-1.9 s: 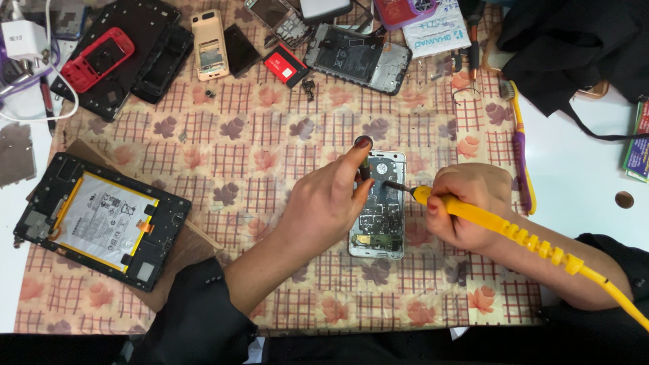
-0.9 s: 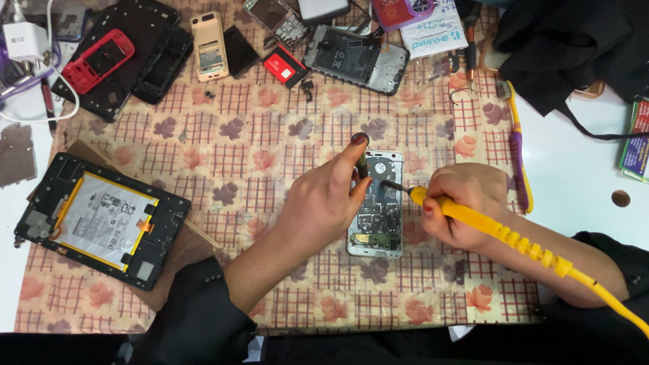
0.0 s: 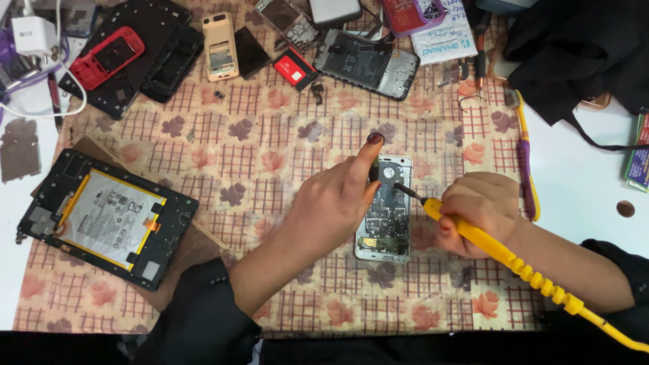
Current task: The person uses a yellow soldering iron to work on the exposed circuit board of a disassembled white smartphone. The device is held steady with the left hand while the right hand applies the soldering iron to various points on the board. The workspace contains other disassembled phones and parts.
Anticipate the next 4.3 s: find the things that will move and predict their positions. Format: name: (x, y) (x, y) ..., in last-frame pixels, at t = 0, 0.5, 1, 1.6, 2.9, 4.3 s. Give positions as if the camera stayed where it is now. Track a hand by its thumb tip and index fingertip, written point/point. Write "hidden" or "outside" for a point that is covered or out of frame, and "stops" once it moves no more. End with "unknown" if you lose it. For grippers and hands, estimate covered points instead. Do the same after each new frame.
yellow soldering iron: (479, 237) (480, 232) (485, 232) (485, 224) (488, 220) (498, 203)
right hand: (437, 213)/(449, 201) (438, 209)/(449, 195) (441, 211)/(451, 197) (440, 204)/(451, 191) (441, 203)/(454, 194) (451, 191)/(464, 178)

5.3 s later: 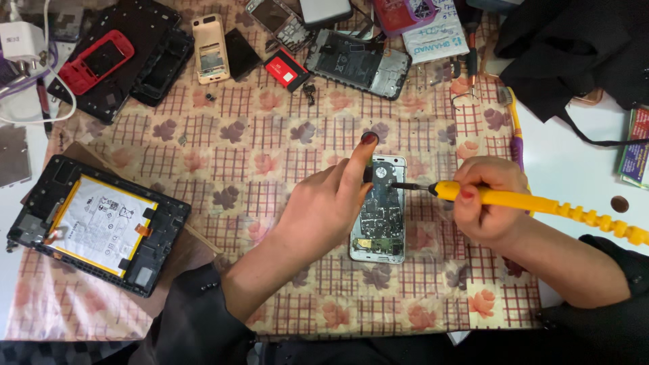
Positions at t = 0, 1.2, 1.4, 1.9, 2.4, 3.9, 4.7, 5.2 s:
yellow soldering iron: (499, 198) (486, 207) (487, 198) (481, 228) (480, 231) (483, 222) (443, 278) (481, 225)
green and black screwdriver: (369, 165) (368, 167) (370, 169) (368, 167) (356, 162) (369, 170) stops
left hand: (368, 191)/(365, 138) (369, 191)/(365, 138) (368, 193)/(367, 143) (367, 189)/(361, 142) (358, 180)/(348, 131) (367, 186)/(361, 149) (366, 185)/(359, 143) (366, 187)/(360, 143)
right hand: (462, 188)/(470, 174) (440, 195)/(450, 182) (441, 190)/(452, 174) (433, 206)/(443, 197) (431, 208)/(444, 197) (437, 204)/(446, 192) (408, 248)/(424, 236) (443, 206)/(447, 198)

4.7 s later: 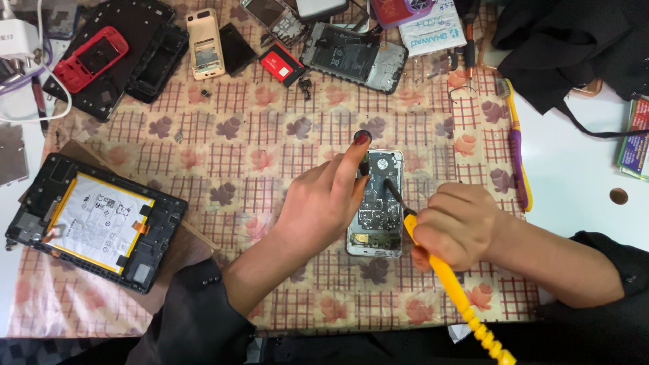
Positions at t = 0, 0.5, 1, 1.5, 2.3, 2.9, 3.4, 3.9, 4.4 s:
yellow soldering iron: (442, 272) (481, 218) (495, 198) (490, 203) (484, 222) (501, 170) (505, 158) (492, 165) (487, 186)
right hand: (407, 242)/(423, 230) (442, 200)/(446, 191) (453, 186)/(460, 172) (446, 189)/(455, 176) (438, 202)/(443, 191) (459, 164)/(460, 157) (466, 150)/(467, 148) (457, 161)/(459, 154) (447, 177)/(457, 161)

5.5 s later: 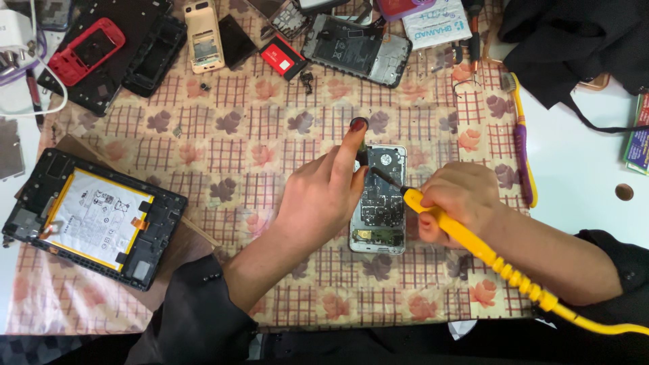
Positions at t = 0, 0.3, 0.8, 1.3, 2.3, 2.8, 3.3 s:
yellow soldering iron: (462, 235) (469, 226) (487, 178) (475, 205) (458, 244) (485, 183) (483, 204)
left hand: (364, 172)/(353, 123) (365, 172)/(356, 124) (365, 170)/(352, 124) (363, 169)/(352, 123) (362, 170)/(354, 124) (362, 171)/(366, 131) (366, 171)/(362, 129)
right hand: (416, 212)/(429, 195) (416, 202)/(431, 199) (444, 169)/(454, 156) (432, 193)/(443, 179) (415, 219)/(429, 205) (445, 170)/(454, 157) (434, 189)/(444, 176)

